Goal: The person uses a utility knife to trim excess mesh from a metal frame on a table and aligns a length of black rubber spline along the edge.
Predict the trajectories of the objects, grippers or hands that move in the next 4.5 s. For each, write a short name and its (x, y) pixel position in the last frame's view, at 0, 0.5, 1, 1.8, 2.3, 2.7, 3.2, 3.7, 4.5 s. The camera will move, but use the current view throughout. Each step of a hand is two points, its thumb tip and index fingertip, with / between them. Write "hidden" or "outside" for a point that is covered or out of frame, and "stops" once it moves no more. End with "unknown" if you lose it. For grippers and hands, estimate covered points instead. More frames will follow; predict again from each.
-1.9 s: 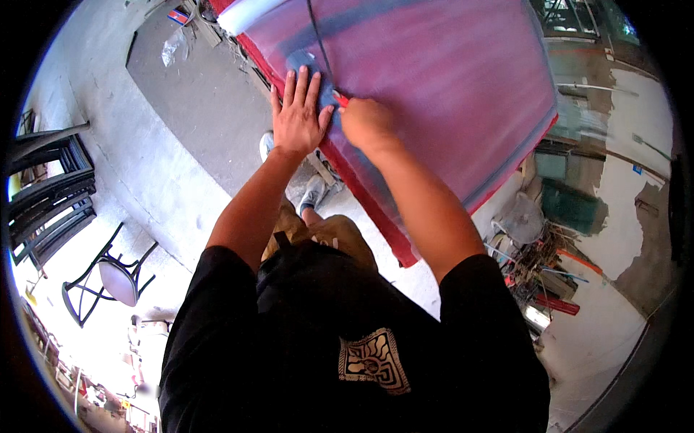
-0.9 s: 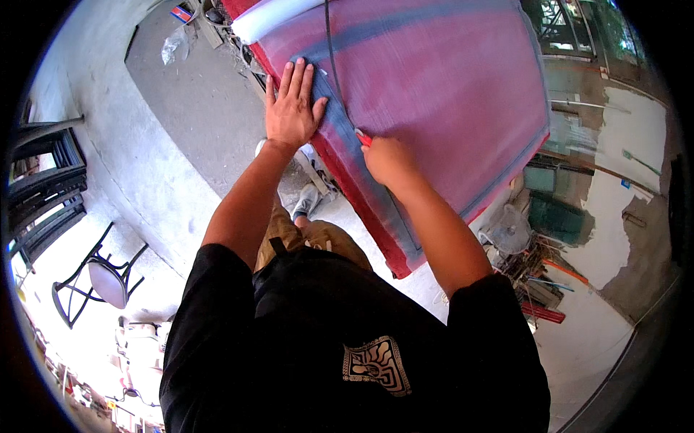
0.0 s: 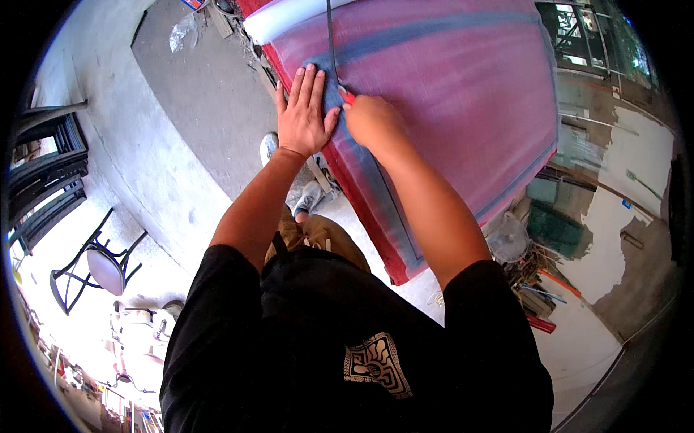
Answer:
red-handled spline roller tool: (347, 96) (358, 117) (379, 159) (347, 88) (340, 75) (400, 201) (356, 117) (349, 116) (410, 253)
right hand: (350, 112)/(362, 119) (360, 128)/(371, 135) (379, 166)/(389, 172) (349, 102)/(362, 108) (343, 93)/(354, 95) (400, 203)/(407, 209) (357, 127)/(363, 135) (350, 128)/(352, 131) (411, 259)/(412, 260)

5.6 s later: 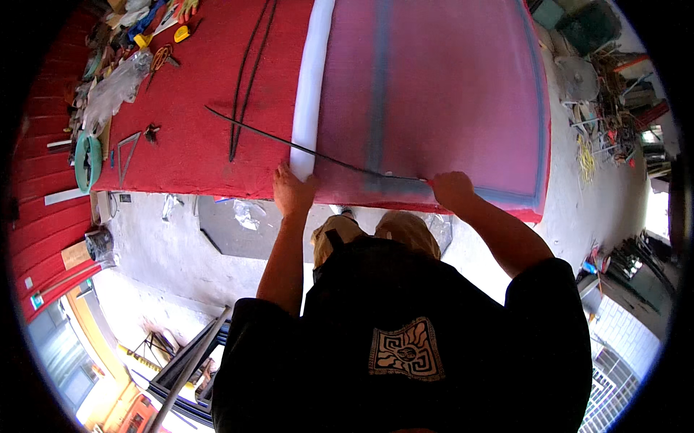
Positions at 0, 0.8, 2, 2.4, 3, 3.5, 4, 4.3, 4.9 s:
red-handled spline roller tool: (430, 183) (424, 185) (388, 181) (386, 182) (378, 190) (379, 191) (380, 179) (379, 177) (378, 143)
black rubber spline: (295, 146) (297, 118) (294, 134) (302, 133) (383, 115) (386, 120) (386, 113) (388, 68) (388, 68)
roll of white screen mesh: (311, 70) (318, 36) (313, 84) stops
left hand: (312, 176)/(289, 165) (312, 128)/(286, 115) (302, 141)/(298, 120) (349, 182)/(349, 174) (376, 163)/(374, 157) (379, 163)/(372, 156) (377, 155)/(381, 138) (376, 149)/(382, 121) (376, 132)/(380, 107)
right hand: (439, 189)/(441, 189) (430, 191)/(431, 192) (402, 190)/(404, 191) (397, 187)/(400, 187) (374, 195)/(382, 205) (376, 198)/(380, 209) (375, 187)/(378, 197) (376, 184)/(379, 195) (376, 157)/(377, 157)

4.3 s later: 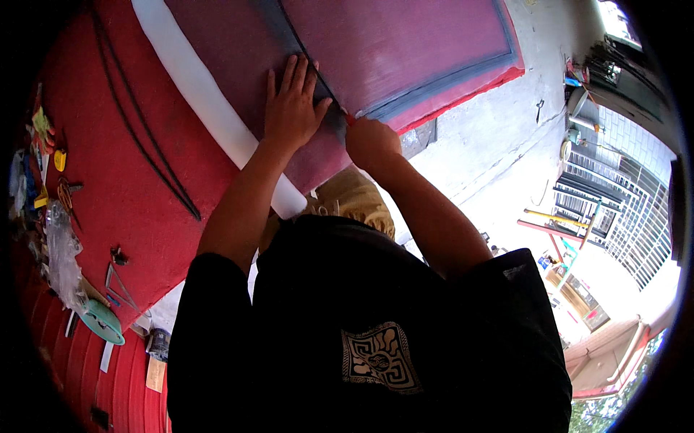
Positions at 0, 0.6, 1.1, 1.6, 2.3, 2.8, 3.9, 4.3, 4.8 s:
red-handled spline roller tool: (350, 120) (325, 85) (315, 72) (318, 63) (349, 98) (353, 104) (379, 118) (369, 119) (354, 104)
left hand: (328, 95)/(315, 61) (316, 77)/(302, 48) (294, 45)/(279, 19) (294, 45)/(282, 19) (298, 41)/(286, 15) stops
right hand: (353, 131)/(361, 137) (333, 102)/(333, 99) (322, 85)/(324, 84) (316, 67)/(318, 61) (350, 109)/(359, 113) (357, 117)/(368, 119) (391, 121)/(398, 121) (378, 119)/(381, 119) (354, 113)/(371, 114)

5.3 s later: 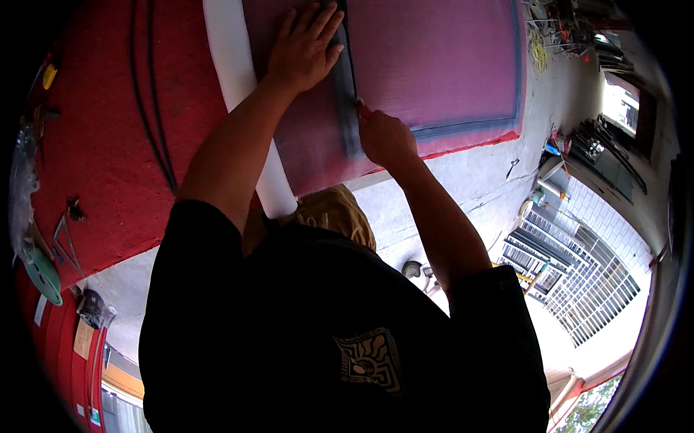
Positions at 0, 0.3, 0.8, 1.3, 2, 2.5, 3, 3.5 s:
red-handled spline roller tool: (363, 110) (351, 49) (341, 19) outside outside outside outside outside
left hand: (342, 44)/(345, 14) (335, 37)/(334, 10) outside outside outside outside outside outside
right hand: (363, 120)/(374, 127) (351, 62)/(353, 65) (352, 47)/(347, 36) (331, 9)/(329, 7) outside outside (341, 1)/outside (338, 12)/(345, 15)

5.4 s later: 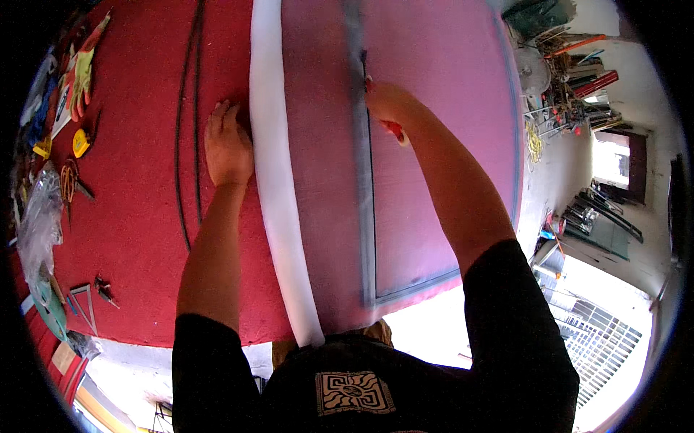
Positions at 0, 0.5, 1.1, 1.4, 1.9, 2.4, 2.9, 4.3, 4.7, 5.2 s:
red-handled spline roller tool: (380, 108) (387, 106) (380, 83) (393, 180) (393, 314) (413, 353) (407, 379) (503, 315) (515, 285) hidden
left hand: (235, 123)/(235, 101) (236, 124)/(235, 103) (238, 125)/(236, 104) (241, 118)/(237, 101) (237, 147)/(232, 125) (434, 237)/(438, 214) (443, 226)/(442, 204) (574, 305)/(576, 303) (588, 276)/(589, 276) (642, 245)/(640, 256)
right hand: (368, 92)/(375, 109) (371, 86)/(372, 100) (368, 65)/(368, 80) (379, 166)/(383, 173) (391, 329)/(392, 328) (411, 361)/(411, 358) (406, 381)/(403, 384) (503, 298)/(500, 300) (514, 285)/(510, 290) (534, 254)/(530, 259)

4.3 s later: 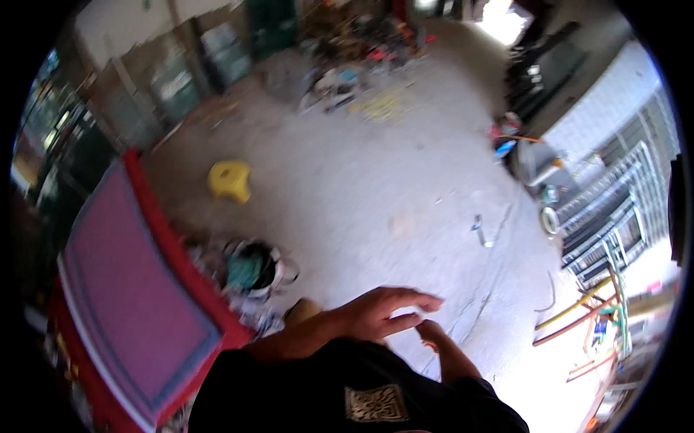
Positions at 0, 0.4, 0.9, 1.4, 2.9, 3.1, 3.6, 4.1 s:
red-handled spline roller tool: (427, 342) (406, 298) hidden hidden (268, 81) (252, 96) (216, 87) (176, 94)
left hand: (405, 316)/(422, 297) (394, 221)/(413, 209) outside outside (191, 10)/(188, 11) (149, 26)/(146, 27) (114, 58)/(111, 58) (89, 66)/(86, 64)
right hand: (401, 329)/(405, 331) (399, 303)/(402, 311) (395, 239)/(399, 247) (338, 133)/(343, 138) (261, 85)/(263, 88) (253, 96)/(258, 98) (213, 91)/(217, 93) (176, 97)/(180, 97)

